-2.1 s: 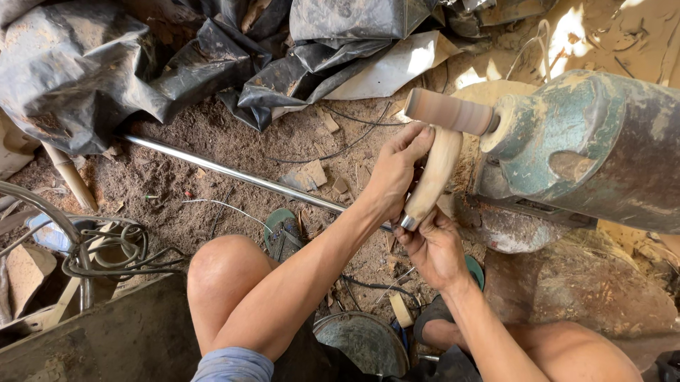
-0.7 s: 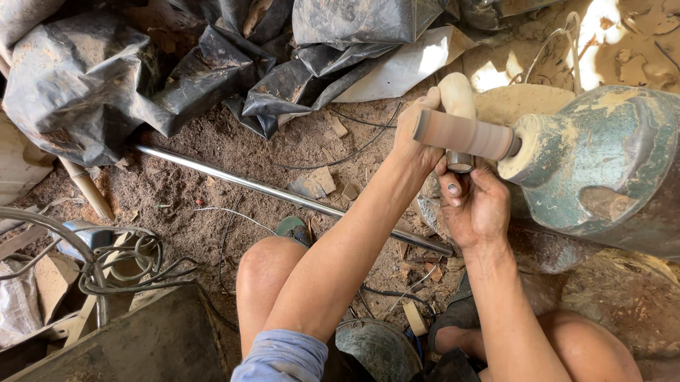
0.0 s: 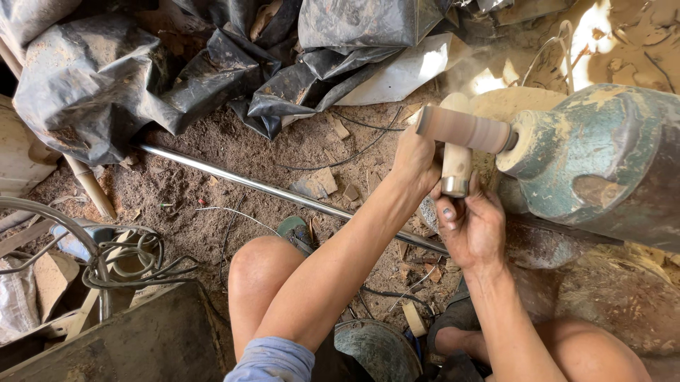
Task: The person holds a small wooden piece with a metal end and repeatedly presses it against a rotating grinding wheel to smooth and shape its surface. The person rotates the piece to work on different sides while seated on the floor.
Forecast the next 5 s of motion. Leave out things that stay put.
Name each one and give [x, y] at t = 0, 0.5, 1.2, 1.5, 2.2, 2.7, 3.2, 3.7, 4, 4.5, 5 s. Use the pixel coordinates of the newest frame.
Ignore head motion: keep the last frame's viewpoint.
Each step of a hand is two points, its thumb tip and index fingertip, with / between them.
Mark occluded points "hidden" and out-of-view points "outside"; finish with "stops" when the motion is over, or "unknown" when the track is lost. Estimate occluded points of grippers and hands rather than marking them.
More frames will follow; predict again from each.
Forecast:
curved wooden handle with metal ferrule: [457, 155] [451, 194] [466, 208] [461, 190] [462, 150] [465, 110] [467, 113] [462, 173] [458, 188] [457, 213] [460, 221]
left hand: [431, 105]/[445, 115] [434, 145]/[449, 145] [441, 160]/[457, 171] [445, 149]/[461, 166] [445, 99]/[460, 112] [450, 81]/[475, 107] [451, 83]/[484, 116] [448, 135]/[471, 151] [441, 140]/[466, 160] [443, 168]/[466, 163] [450, 186]/[466, 164]
right hand: [479, 175]/[452, 172] [469, 229]/[441, 229] [498, 236]/[447, 218] [482, 224]/[445, 209] [478, 173]/[471, 147] [484, 151]/[464, 136] [486, 156]/[467, 141] [478, 199]/[454, 187] [479, 217]/[446, 213] [475, 254]/[443, 239] [468, 258]/[438, 251]

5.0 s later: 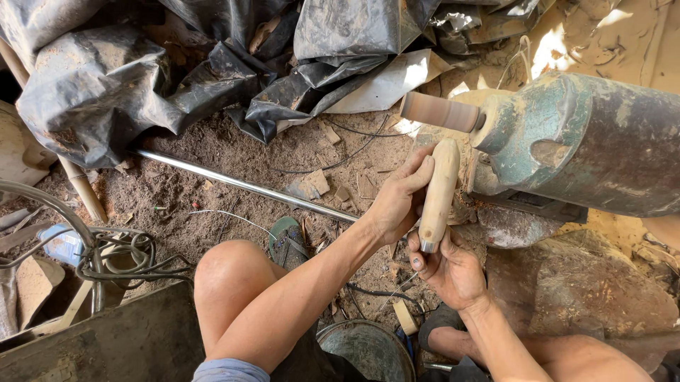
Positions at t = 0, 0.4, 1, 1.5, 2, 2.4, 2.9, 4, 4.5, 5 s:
curved wooden handle with metal ferrule: [440, 194] [442, 178] [449, 100] [439, 144] [432, 182] [452, 214] [449, 211] [428, 209] [435, 211] [424, 219]
left hand: [429, 159]/[444, 144] [434, 140]/[446, 131] [434, 75]/[445, 83] [423, 95]/[442, 108] [422, 145]/[437, 134] [438, 201]/[461, 168] [432, 188]/[458, 174] [428, 222]/[421, 182] [447, 241]/[427, 196] [416, 191]/[432, 173]
right hand: [448, 229]/[421, 225] [452, 209]/[428, 201] [455, 154]/[443, 133] [445, 168]/[431, 159] [441, 212]/[423, 220] [453, 257]/[428, 243] [459, 260]/[432, 235] [435, 236]/[429, 205] [420, 255]/[421, 210] [444, 209]/[426, 190]

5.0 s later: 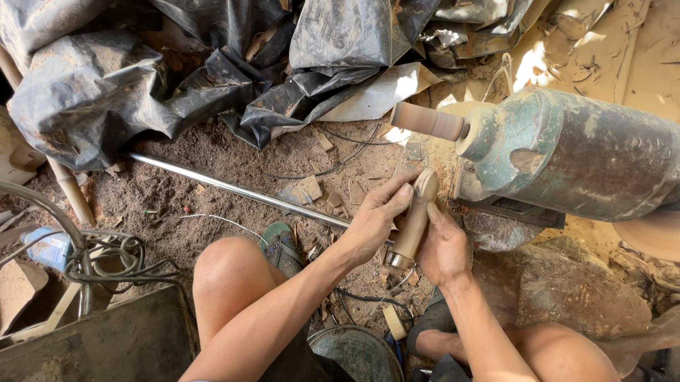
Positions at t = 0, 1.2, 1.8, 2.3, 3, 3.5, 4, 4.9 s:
curved wooden handle with metal ferrule: [415, 218] [432, 171] [428, 185] [422, 189] [422, 179] stops
left hand: [409, 189]/[423, 173] [418, 133]/[424, 135] [421, 147]/[432, 138] [419, 162]/[431, 151] [419, 140]/[432, 138] [420, 143]/[430, 134] [422, 148]/[432, 139] [416, 149]/[434, 153]
right hand: [435, 209]/[417, 191] [449, 145]/[430, 141] [450, 166]/[422, 164] [445, 176]/[418, 174] [443, 159]/[422, 156] [444, 163]/[425, 156] [447, 170]/[424, 162] [398, 194]/[423, 165]

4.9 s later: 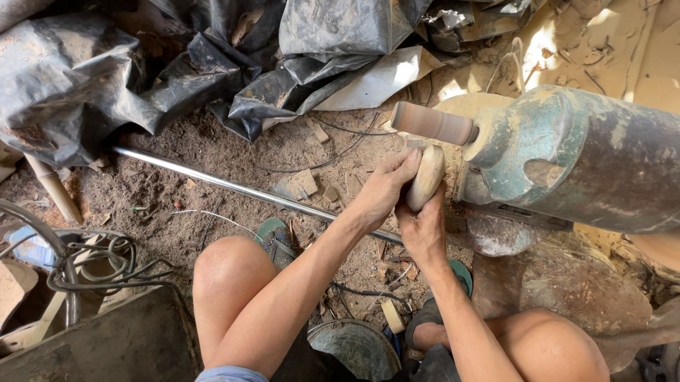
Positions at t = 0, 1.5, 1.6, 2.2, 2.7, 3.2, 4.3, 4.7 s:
curved wooden handle with metal ferrule: [426, 179] [436, 186] [435, 189] [443, 167] [443, 180] [408, 189] [437, 180] [436, 178]
left hand: [418, 153]/[436, 155] [421, 169]/[434, 154] [417, 162]/[435, 157] [424, 138]/[441, 130] [423, 162]/[442, 152] [406, 157]/[419, 153] [437, 160]/[430, 141] [438, 161]/[427, 142]
right hand: [398, 198]/[425, 168] [415, 210]/[437, 194] [413, 218]/[432, 191] [433, 194]/[446, 181] [430, 205]/[446, 191] [417, 220]/[420, 200] [453, 150]/[436, 144] [454, 153]/[435, 145]

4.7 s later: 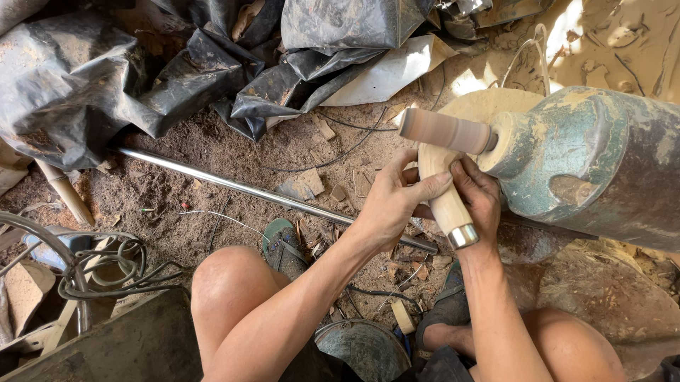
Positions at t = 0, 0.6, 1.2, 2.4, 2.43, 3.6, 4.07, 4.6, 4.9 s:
curved wooden handle with metal ferrule: [443, 192] [440, 198] [431, 200] [419, 194] [419, 194] [420, 172] [417, 156] [424, 170] [419, 161]
left hand: [445, 178]/[433, 152] [441, 180]/[435, 152] [435, 186]/[433, 164] [421, 194]/[424, 169] [421, 192]/[424, 170] [420, 182]/[418, 173] [422, 168]/[419, 152] [422, 185]/[427, 157] [423, 184]/[421, 152]
right hand: [463, 166]/[442, 155] [461, 167]/[442, 159] [457, 179]/[441, 163] [438, 200]/[436, 173] [439, 197]/[436, 172] [433, 193]/[435, 166] [438, 177]/[440, 159] [437, 197]/[444, 166] [436, 178]/[436, 158]

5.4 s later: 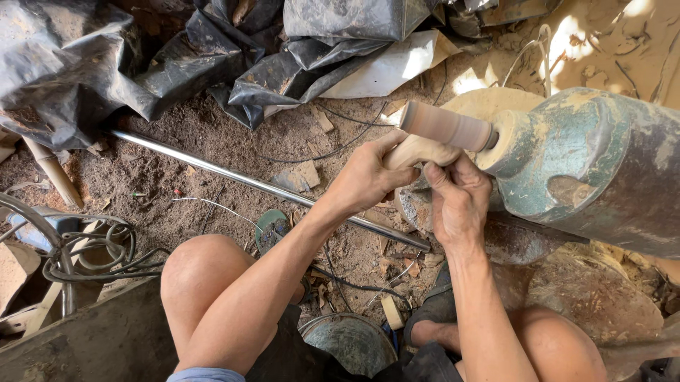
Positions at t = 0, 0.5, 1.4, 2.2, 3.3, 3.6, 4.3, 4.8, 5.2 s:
curved wooden handle with metal ferrule: [414, 152] [421, 171] [415, 154] [429, 189] [444, 179] [439, 192] [444, 177] [435, 197] [446, 169]
left hand: [417, 175]/[418, 145] [409, 192]/[417, 162] [411, 179]/[414, 149] [427, 207]/[431, 167] [442, 188]/[442, 152] [441, 205]/[436, 168] [445, 183]/[445, 151] [436, 216]/[431, 176] [450, 169]/[443, 131]
right hand: [430, 166]/[435, 153] [426, 200]/[440, 171] [431, 182]/[434, 161] [458, 165]/[438, 152] [470, 155]/[448, 136] [462, 168]/[439, 149] [468, 152]/[446, 136] [459, 181]/[434, 161] [472, 144]/[446, 133]

